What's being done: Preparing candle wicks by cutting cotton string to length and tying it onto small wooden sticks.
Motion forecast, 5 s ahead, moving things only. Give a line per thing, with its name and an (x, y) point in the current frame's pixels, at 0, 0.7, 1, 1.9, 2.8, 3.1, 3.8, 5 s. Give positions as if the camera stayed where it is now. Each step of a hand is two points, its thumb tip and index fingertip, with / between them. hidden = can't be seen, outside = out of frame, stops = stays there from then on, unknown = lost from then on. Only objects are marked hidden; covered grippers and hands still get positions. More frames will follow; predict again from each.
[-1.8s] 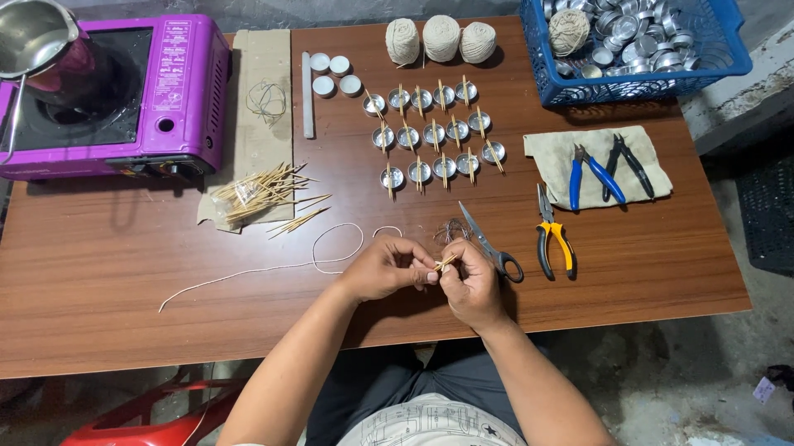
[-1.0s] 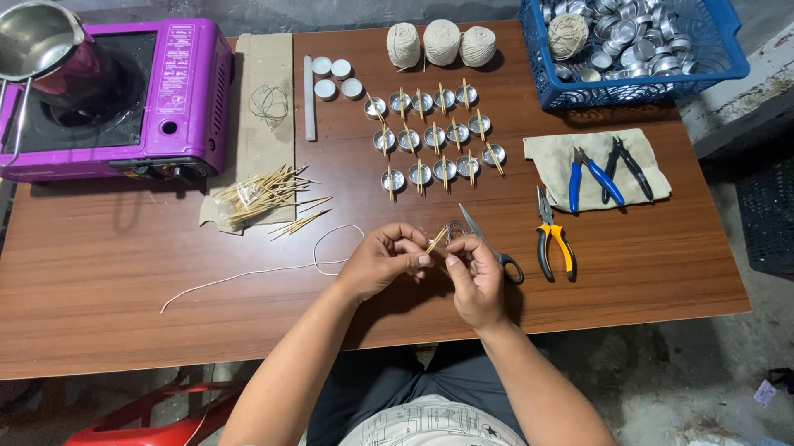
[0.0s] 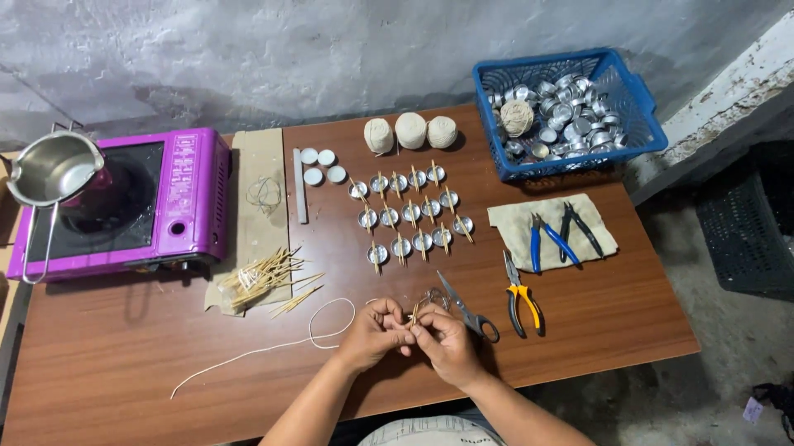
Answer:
pair of wooden sticks with wick: (413, 317) (401, 299) (399, 293) (398, 295) (398, 298) (396, 298) (390, 292) (455, 163)
left hand: (411, 336)/(401, 323) (402, 322)/(394, 311) (400, 318)/(393, 308) (400, 318)/(393, 309) (400, 320)/(392, 309) (400, 319)/(392, 309) (394, 312)/(377, 306) (398, 318)/(390, 308)
right hand: (411, 327)/(409, 337) (547, 160)/(547, 158) (573, 122)/(588, 118) (576, 94)/(581, 100) (461, 165)/(465, 166) (462, 171)/(467, 164) (397, 311)/(388, 306) (464, 174)/(464, 176)

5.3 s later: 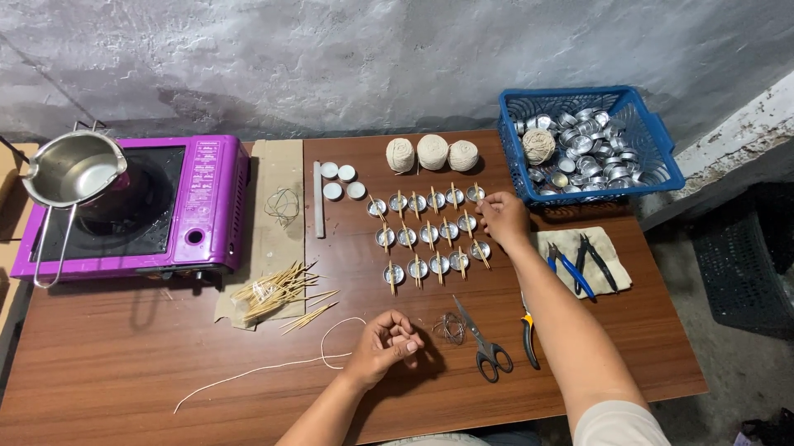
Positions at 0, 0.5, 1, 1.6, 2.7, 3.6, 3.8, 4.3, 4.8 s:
long piece of white cotton string: (320, 358) (320, 358) (321, 357) (323, 357) (323, 357) (295, 365) (324, 358) stops
left hand: (417, 345)/(409, 334) (416, 346)/(408, 334) (400, 331)/(390, 335) (348, 358)/(352, 354) (409, 365)/(406, 367) (360, 349)/(359, 333) (314, 314)/(309, 307) (313, 316)/(309, 314) (315, 316)/(316, 306)
right hand: (480, 202)/(482, 204) (483, 202)/(485, 204) (436, 341)/(436, 346) (408, 387)/(412, 389) (419, 368)/(418, 339) (410, 373)/(406, 372) stops

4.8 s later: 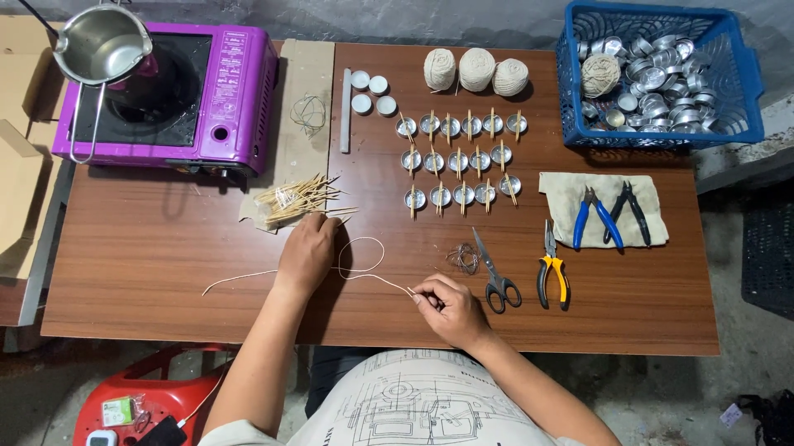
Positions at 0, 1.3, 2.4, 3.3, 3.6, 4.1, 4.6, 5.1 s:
pair of small wooden sticks: hidden (336, 233) hidden (428, 290) stops
left hand: (334, 230)/(336, 222) (342, 234)/(345, 227) (327, 234)/(329, 230) (427, 304)/(432, 296) (427, 302)/(432, 296) (426, 298)/(425, 290) (424, 292)/(424, 285) (423, 290)/(424, 285)
right hand: (418, 295)/(416, 292) (418, 295)/(416, 292) (418, 295)/(416, 292) (439, 280)/(434, 272) (439, 279)/(433, 272) (433, 282)/(427, 276) (435, 284)/(431, 267) (436, 285)/(433, 264)

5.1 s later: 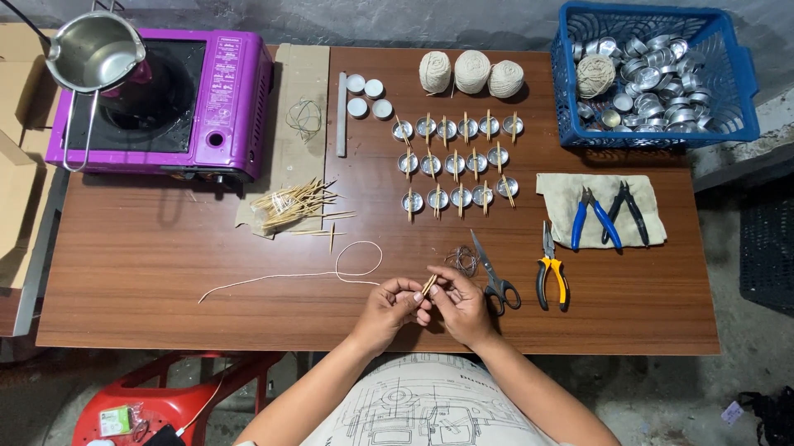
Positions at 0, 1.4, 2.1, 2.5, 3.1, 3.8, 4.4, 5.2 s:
right hand: (433, 288)/(431, 267) (437, 282)/(436, 273) (435, 282)/(431, 280) (428, 287)/(426, 287) (423, 288)/(418, 281) (428, 292)/(422, 289) stops

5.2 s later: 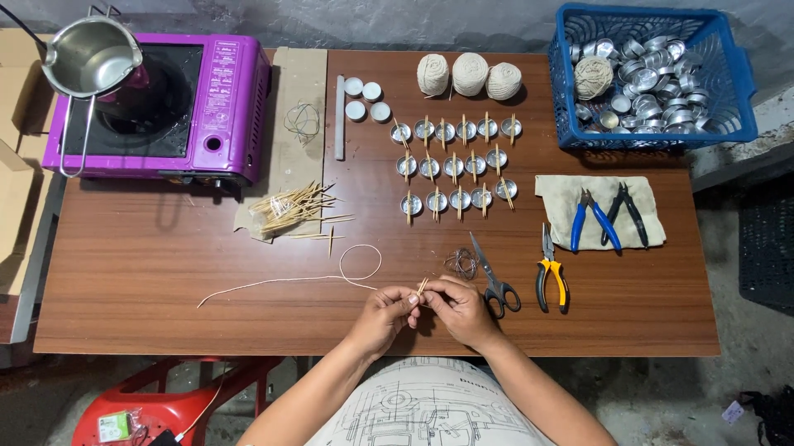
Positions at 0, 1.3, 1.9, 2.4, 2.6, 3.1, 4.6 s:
black-handled scissors: (491, 278) (453, 320) (437, 321) (435, 323) (438, 319) stops
pair of small wooden sticks: (421, 290) (397, 278) (396, 279) (396, 281) (394, 279) (392, 272) (401, 282)
left hand: (420, 294)/(423, 297) (394, 289)/(400, 292) (391, 289)/(396, 294) (392, 290)/(397, 296) (391, 290)/(395, 295) (392, 277)/(399, 283) (399, 288)/(403, 297)
right hand: (425, 289)/(417, 288) (466, 351)/(443, 321) (460, 340)/(428, 328) (448, 344)/(425, 325) (448, 344)/(428, 322) (466, 350)/(438, 331) (451, 345)/(430, 321)

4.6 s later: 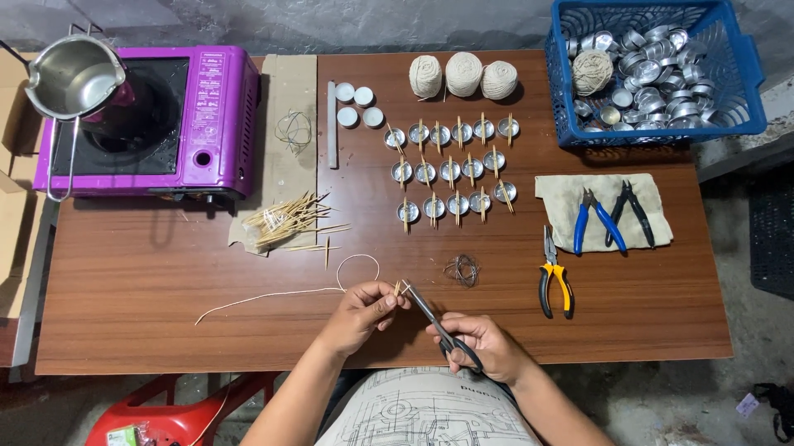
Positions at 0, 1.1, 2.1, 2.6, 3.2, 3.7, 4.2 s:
black-handled scissors: (440, 328) (453, 319) (460, 317) (507, 281) (500, 276) stops
pair of small wooden sticks: (397, 291) (383, 278) (397, 276) (397, 279) (421, 297) (428, 307) (430, 305)
left hand: (395, 298)/(400, 307) (381, 286)/(387, 288) (398, 288)/(403, 292) (398, 291)/(403, 293) (421, 308)/(430, 308) (427, 313)/(429, 321) (425, 313)/(431, 315)
right hand: (450, 356)/(429, 331) (455, 351)/(443, 322) (470, 343)/(454, 317) (504, 300)/(508, 296) (455, 312)/(447, 290) (431, 317)/(424, 310) (452, 297)/(445, 292)

